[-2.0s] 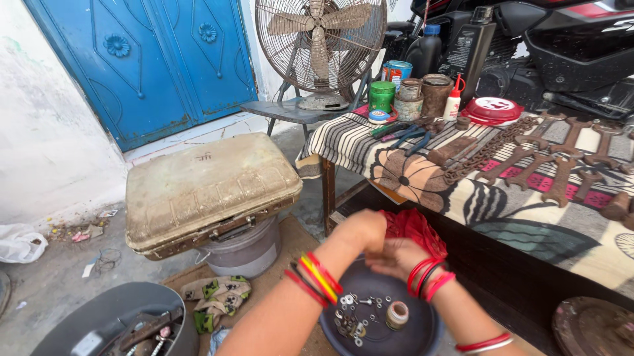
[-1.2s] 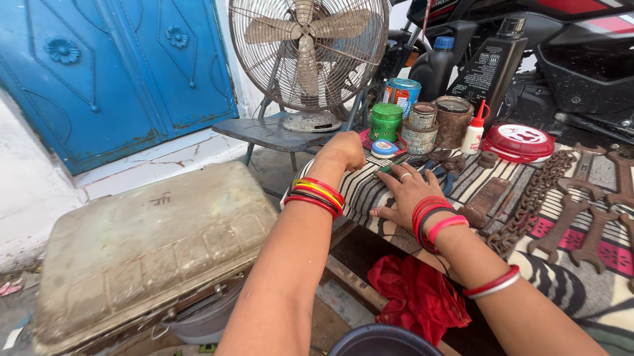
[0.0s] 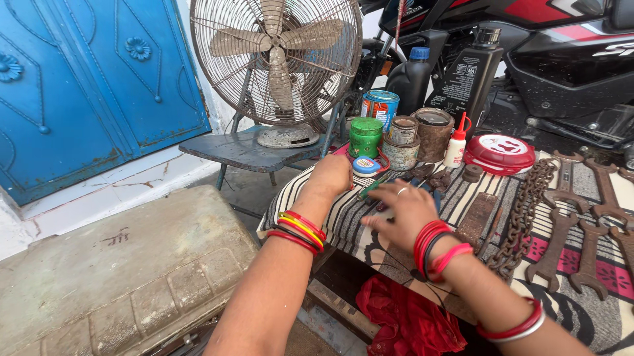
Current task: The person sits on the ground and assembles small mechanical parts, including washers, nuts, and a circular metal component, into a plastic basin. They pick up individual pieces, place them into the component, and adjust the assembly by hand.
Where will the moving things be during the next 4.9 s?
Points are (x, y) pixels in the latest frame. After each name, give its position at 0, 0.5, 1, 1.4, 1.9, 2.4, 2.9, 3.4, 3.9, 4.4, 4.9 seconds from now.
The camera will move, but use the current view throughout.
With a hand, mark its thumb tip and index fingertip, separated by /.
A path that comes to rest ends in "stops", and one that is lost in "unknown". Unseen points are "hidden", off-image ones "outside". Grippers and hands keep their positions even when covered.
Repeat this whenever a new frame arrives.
round metal lid: (433, 117) (432, 113) (422, 114) (421, 117) (426, 116) (425, 119) (425, 123) (413, 98) (371, 174) stops
left hand: (349, 185)/(349, 183) (349, 177)/(348, 176) (344, 173)/(346, 172) (346, 173)/(347, 173) (349, 172)/(351, 173) (349, 173)/(351, 174) (348, 176)/(350, 176) (345, 176)/(346, 178) (358, 169)/(362, 164) (354, 169)/(364, 165) (359, 186)/(358, 180)
right hand: (363, 225)/(371, 193) (442, 121)/(439, 118) (428, 119)/(428, 117) (432, 123)/(433, 121) (439, 118)/(440, 116) (432, 122)/(441, 122) (432, 126)/(441, 126) (421, 109)/(428, 107) (390, 182)/(386, 175) (393, 184)/(396, 180) (398, 185)/(400, 182)

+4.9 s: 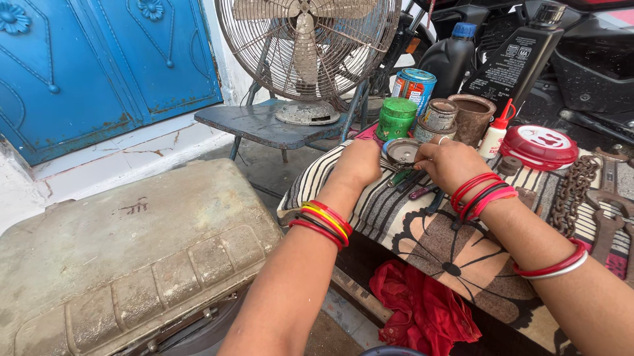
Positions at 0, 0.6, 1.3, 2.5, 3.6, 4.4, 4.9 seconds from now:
round metal lid: (402, 152) (407, 174) (337, 297) outside outside outside outside
left hand: (373, 166)/(372, 159) (380, 154)/(387, 150) (315, 289)/(313, 274) outside outside outside outside
right hand: (418, 166)/(420, 163) (426, 189)/(427, 182) (361, 331)/(363, 320) outside outside outside outside

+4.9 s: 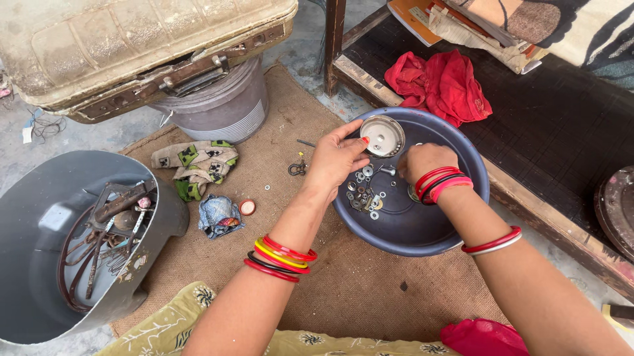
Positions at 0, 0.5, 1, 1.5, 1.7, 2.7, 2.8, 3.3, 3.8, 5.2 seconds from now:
right hand: (406, 173)/(403, 173) (390, 170)/(404, 161) (393, 169)/(410, 159) (389, 178)/(398, 171) (388, 176)/(396, 173) (390, 179)/(384, 177) (377, 192)/(373, 186) (384, 188)/(383, 184) (412, 126)/(412, 121) (410, 176)/(412, 162)

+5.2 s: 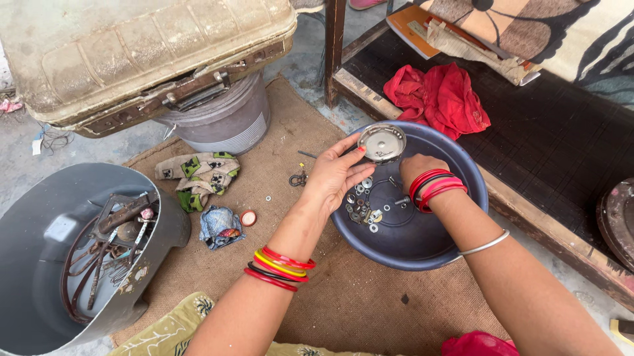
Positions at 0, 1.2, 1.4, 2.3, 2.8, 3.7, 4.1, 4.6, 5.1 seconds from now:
small white bottle with green label: hidden (421, 195) (417, 190) (422, 214) (397, 200) stops
right hand: (410, 190)/(412, 176) (422, 203)/(426, 174) (418, 201)/(420, 175) (407, 205)/(410, 199) (391, 186)/(384, 174) (401, 143)/(399, 131) (391, 161)/(404, 148) (403, 155)/(404, 147) (401, 156)/(404, 155)

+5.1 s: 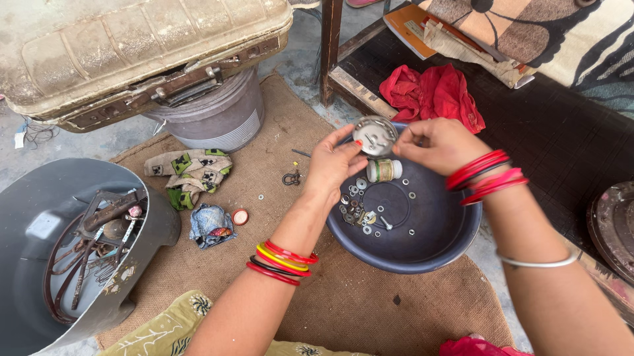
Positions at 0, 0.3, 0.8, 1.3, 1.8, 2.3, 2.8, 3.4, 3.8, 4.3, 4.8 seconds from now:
round metal lid: (374, 135) (372, 133) (368, 133) (368, 134) (382, 159) (389, 182) (391, 189) stops
small white bottle with green label: (383, 170) (379, 171) (416, 214) stops
flat silver washer: hidden hidden hidden hidden (410, 161) (399, 160) (382, 164) (385, 165) (404, 160) (394, 167) (393, 169)
left hand: (358, 144)/(354, 128) (355, 142)/(350, 124) (352, 141)/(346, 124) (352, 143)/(346, 126) (368, 163)/(367, 145) (367, 181)/(365, 168) (353, 167)/(354, 167) (353, 169)/(356, 167) (366, 163)/(364, 162) (388, 166)/(388, 162) (390, 167)/(388, 162)
right hand: (400, 154)/(402, 154) (389, 185)/(387, 180) (380, 182)/(377, 175) (367, 186)/(370, 178) (413, 163)/(410, 159) (404, 162)/(402, 156) (389, 165)/(384, 159) (389, 168)/(387, 162) (411, 161)/(406, 154) (415, 172)/(414, 166) (414, 175)/(414, 163)

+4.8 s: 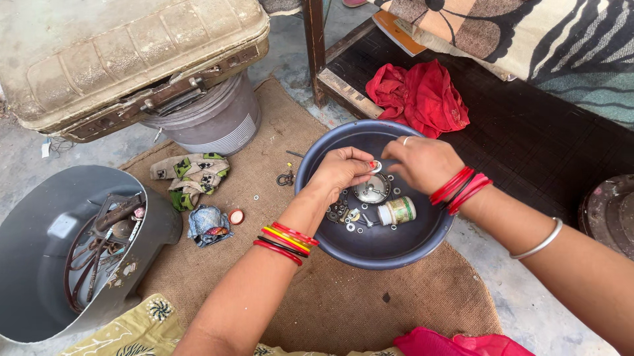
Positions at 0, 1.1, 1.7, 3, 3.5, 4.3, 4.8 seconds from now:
left hand: (372, 164)/(372, 159) (366, 174)/(370, 170) (349, 170)/(356, 167) (356, 172)/(359, 166) (367, 173)/(369, 171) (336, 180)/(337, 177) (329, 173)/(331, 172)
right hand: (392, 173)/(391, 161) (415, 156)/(412, 154) (395, 193)/(383, 172) (399, 183)/(398, 178) (382, 175)/(378, 177) (371, 176)/(363, 169) (373, 176)/(365, 170)

